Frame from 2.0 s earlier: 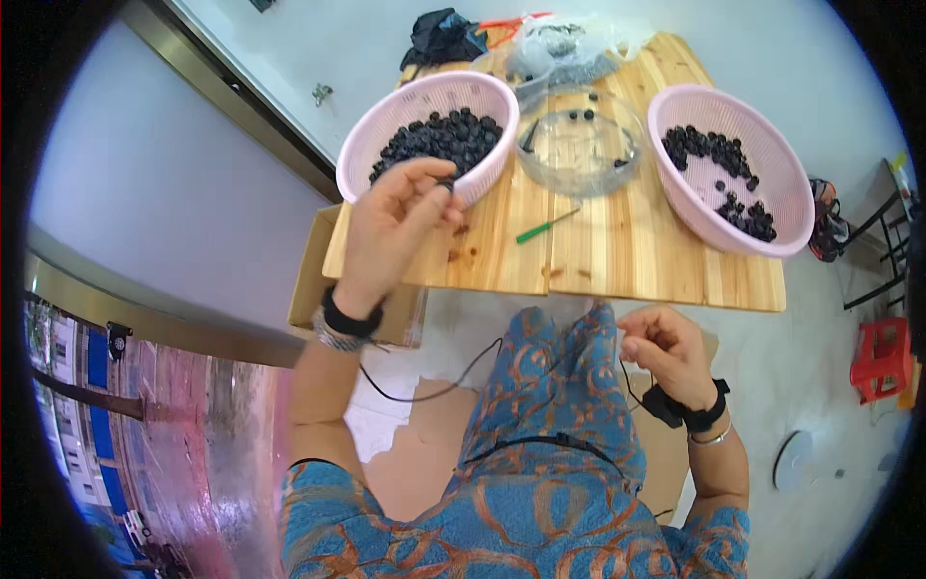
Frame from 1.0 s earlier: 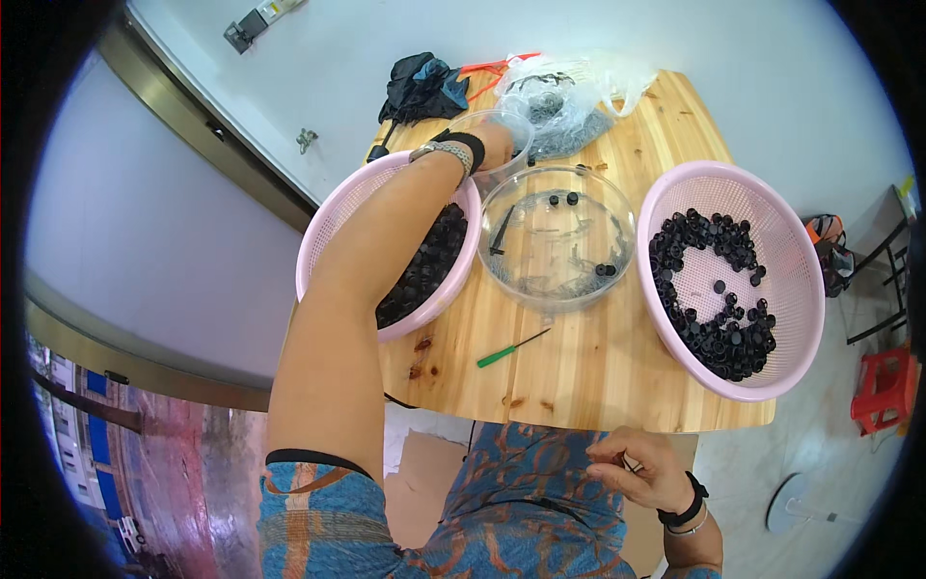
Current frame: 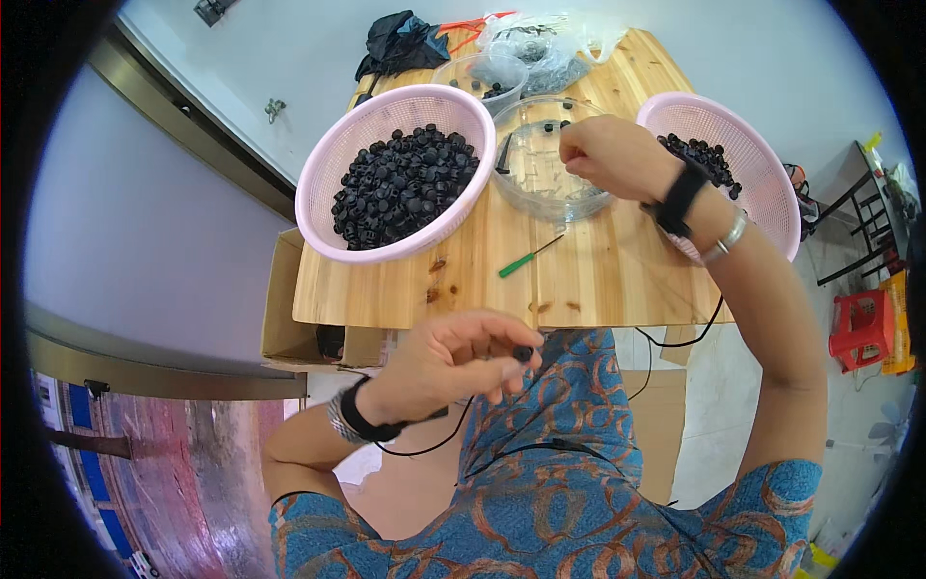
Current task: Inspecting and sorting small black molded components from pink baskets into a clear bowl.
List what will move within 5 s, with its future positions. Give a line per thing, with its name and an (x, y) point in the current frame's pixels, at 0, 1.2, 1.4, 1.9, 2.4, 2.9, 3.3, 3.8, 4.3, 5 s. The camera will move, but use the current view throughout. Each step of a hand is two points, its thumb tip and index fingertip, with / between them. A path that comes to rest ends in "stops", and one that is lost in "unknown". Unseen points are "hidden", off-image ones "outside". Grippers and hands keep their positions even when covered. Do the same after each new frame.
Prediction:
small black plastic plug: (522, 353) (517, 370) (521, 373) (517, 329) (538, 295) (560, 320) (580, 325) (600, 340) (605, 344) (643, 346)
tiny metal spring: hidden hidden hidden hidden (555, 309) (577, 321) (593, 330) (601, 341) (618, 343) (641, 347)
left hand: (509, 366)/(527, 339) (510, 379)/(524, 361) (514, 383)/(529, 365) (508, 342)/(520, 324) (544, 312)/(537, 285) (559, 335)/(557, 312) (580, 340)/(580, 314) (594, 352)/(597, 325) (598, 355)/(607, 332) (631, 344)/(645, 329)
right hand: (580, 156)/(576, 157) (522, 182)/(519, 177) (528, 184)/(526, 180) (546, 194)/(549, 199) (573, 320)/(569, 311) (579, 345)/(579, 333) (598, 342)/(599, 323) (617, 345)/(617, 334) (618, 356)/(621, 335) (644, 359)/(656, 341)

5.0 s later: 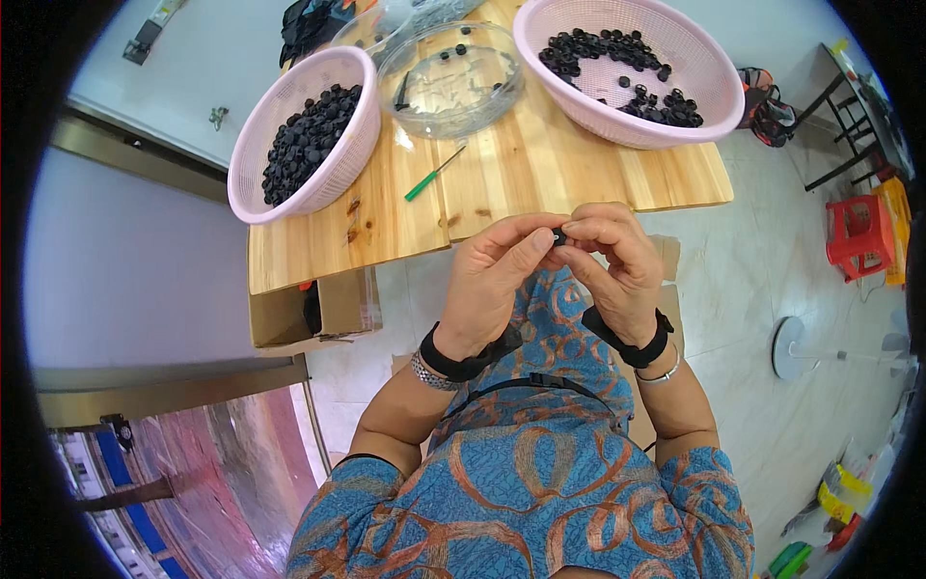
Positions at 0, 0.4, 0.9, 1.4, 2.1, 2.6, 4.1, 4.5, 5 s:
small black plastic plug: (558, 236) (626, 227) (727, 223) (740, 220) (692, 208) (581, 217) (572, 260) (558, 285) (556, 294)
tiny metal spring: (557, 237) (624, 226) (728, 224) (741, 221) (684, 204) (570, 213) hidden hidden hidden
hollow black plastic cap: hidden hidden hidden hidden (622, 164) (543, 202) (561, 259) (552, 284) (552, 294)
left hand: (542, 236)/(560, 218) (607, 216)/(607, 190) (627, 75)/(641, 66) (609, 88)/(617, 81) (609, 173)/(619, 143) (531, 214)/(542, 180) (542, 269)/(561, 239) (536, 288)/(555, 260) (533, 294)/(532, 283)
right hand: (565, 252)/(571, 227) (620, 246)/(632, 217) (727, 237)/(732, 211) (740, 233)/(745, 207) (685, 224)/(702, 193) (579, 232)/(597, 209) (579, 282)/(600, 262) (567, 307)/(590, 262) (566, 324)/(571, 280)

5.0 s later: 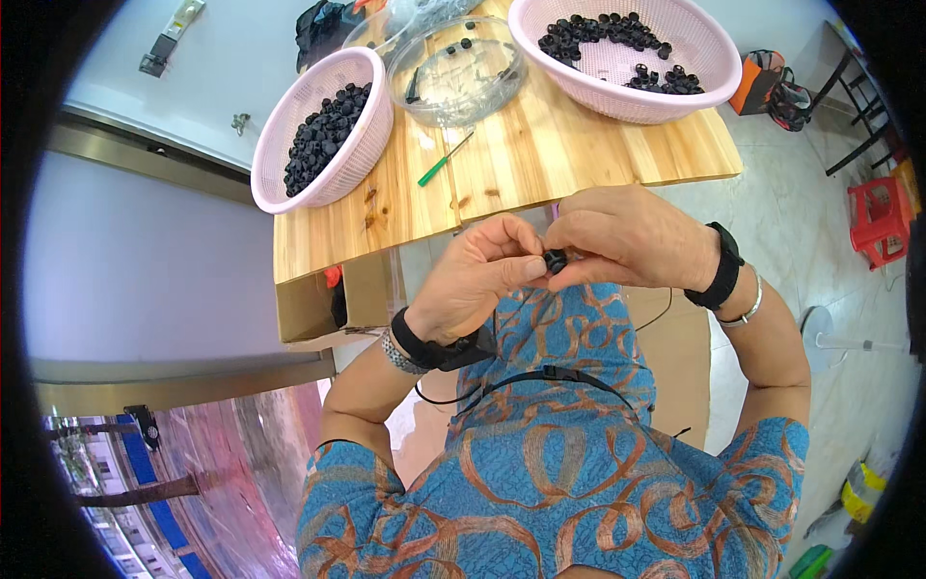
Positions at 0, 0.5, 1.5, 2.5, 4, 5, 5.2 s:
small black plastic plug: hidden hidden hidden hidden (309, 126) (373, 188) (379, 194)
left hand: (534, 262)/(534, 252) (542, 269)/(537, 259) (366, 47)/(370, 43) (382, 72)/(380, 60) (298, 135)/(319, 106) (361, 202)/(370, 180) (366, 209)/(375, 185)
right hand: (568, 290)/(570, 246) (565, 290)/(569, 255) (546, 211)/(544, 186) (563, 217)/(575, 200) (450, 76)/(453, 74) (433, 70)/(437, 66) (395, 153)/(397, 150)

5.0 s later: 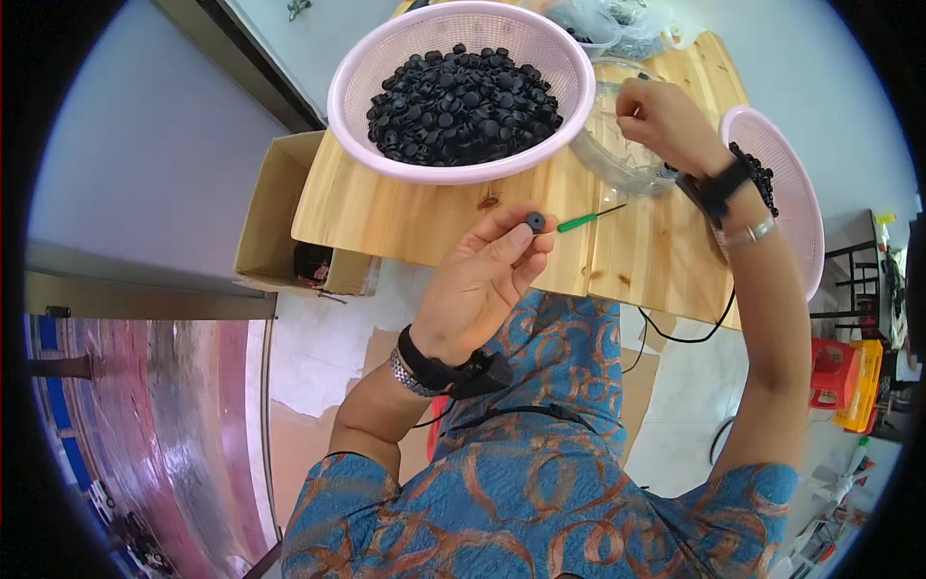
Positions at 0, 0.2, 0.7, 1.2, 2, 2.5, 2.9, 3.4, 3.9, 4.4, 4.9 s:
small black plastic plug: (535, 221) (547, 237) (603, 300) (631, 324) (623, 300) (616, 288) (624, 295) (660, 285) (658, 329) (666, 340) (690, 332)
tiny metal spring: hidden (594, 223) (619, 311) (645, 333) (624, 300) (618, 288) (626, 296) (662, 282) (658, 331) (666, 339) (690, 330)
hollow black plastic cap: hidden hidden hidden hidden hidden hidden (770, 218) (674, 310) (652, 344) (656, 354) (639, 318)
left hand: (514, 231)/(530, 207) (526, 247)/(542, 222) (588, 308)/(603, 278) (618, 318)/(634, 301) (605, 302)/(626, 285) (595, 290)/(613, 272) (612, 295)/(627, 280) (648, 290)/(663, 272) (639, 324)/(658, 311) (645, 335)/(660, 326) (630, 318)/(642, 307)
right hand: (627, 119)/(628, 115) (615, 224)/(615, 220) (633, 322)/(645, 316) (656, 355)/(670, 339) (753, 246)/(753, 238) (759, 220)/(755, 203) (774, 235)/(768, 209) (672, 325)/(691, 307) (662, 344)/(683, 322) (659, 353)/(674, 332) (685, 346)/(694, 324)

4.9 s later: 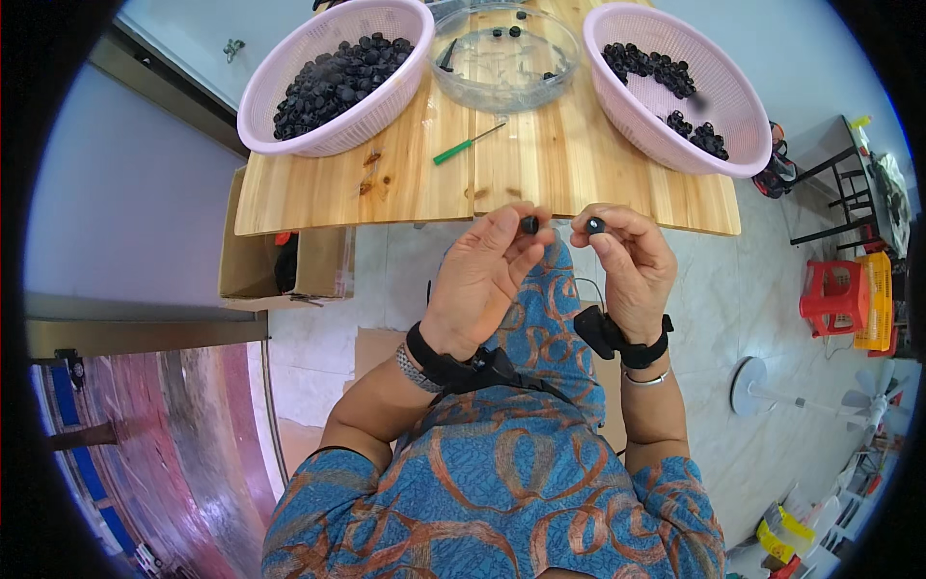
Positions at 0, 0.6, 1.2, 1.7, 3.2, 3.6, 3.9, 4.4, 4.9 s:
small black plastic plug: (595, 226) (575, 234) (555, 243) (545, 245) (546, 262) (548, 259) (562, 253) (593, 244) (581, 258)
tiny metal spring: (595, 223) (565, 231) (546, 238) hidden hidden hidden (554, 252) (587, 243) (570, 258)
hollow black plastic cap: (530, 224) (534, 223) (520, 228) (519, 233) (536, 256) (537, 254) (536, 245) (561, 253) (556, 257)
left hand: (515, 224)/(533, 212) (519, 236)/(529, 200) (496, 229)/(522, 224) (491, 226)/(525, 231) (510, 254)/(529, 242) (512, 250)/(533, 241) (514, 246)/(535, 238) (538, 258)/(554, 242) (534, 264)/(553, 243)
right hand: (594, 244)/(597, 215) (573, 251)/(583, 224) (558, 257)/(568, 233) (546, 261)/(557, 239) (555, 284)/(569, 261) (560, 282)/(569, 258) (573, 272)/(571, 246) (605, 256)/(591, 229) (585, 268)/(586, 243)

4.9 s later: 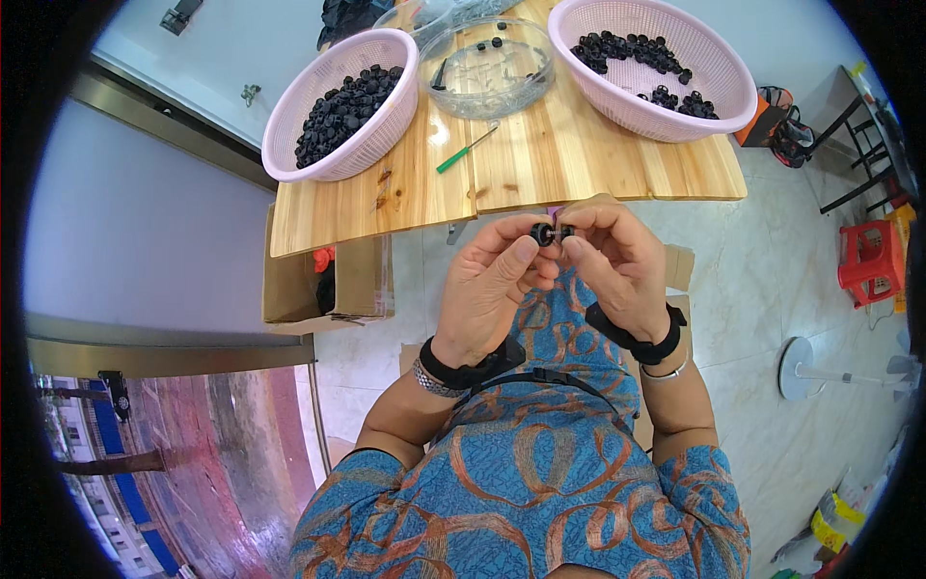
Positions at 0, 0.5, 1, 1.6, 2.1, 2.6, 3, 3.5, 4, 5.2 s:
small black plastic plug: (566, 232) (558, 234) (558, 239) (559, 267) (569, 302) (569, 301) (564, 259) (557, 248) (545, 252) (529, 238)
hollow black plastic cap: (543, 234) (539, 232) (548, 237) (554, 266) (565, 302) (567, 301) (562, 260) (553, 248) (541, 252) (523, 238)
left hand: (522, 243)/(540, 223) (516, 239)/(540, 221) (531, 246)/(542, 225) (534, 266)/(547, 251) (550, 293)/(563, 290) (553, 292)/(561, 295) (545, 256)/(567, 254) (533, 243)/(557, 267) (524, 250)/(550, 262) (509, 241)/(518, 230)
right hand: (571, 241)/(569, 217) (562, 251)/(570, 225) (574, 255)/(578, 230) (570, 281)/(569, 250) (580, 326)/(572, 287) (576, 319)/(579, 285) (564, 284)/(579, 257) (558, 271)/(557, 241) (551, 266)/(542, 237) (528, 259)/(521, 227)

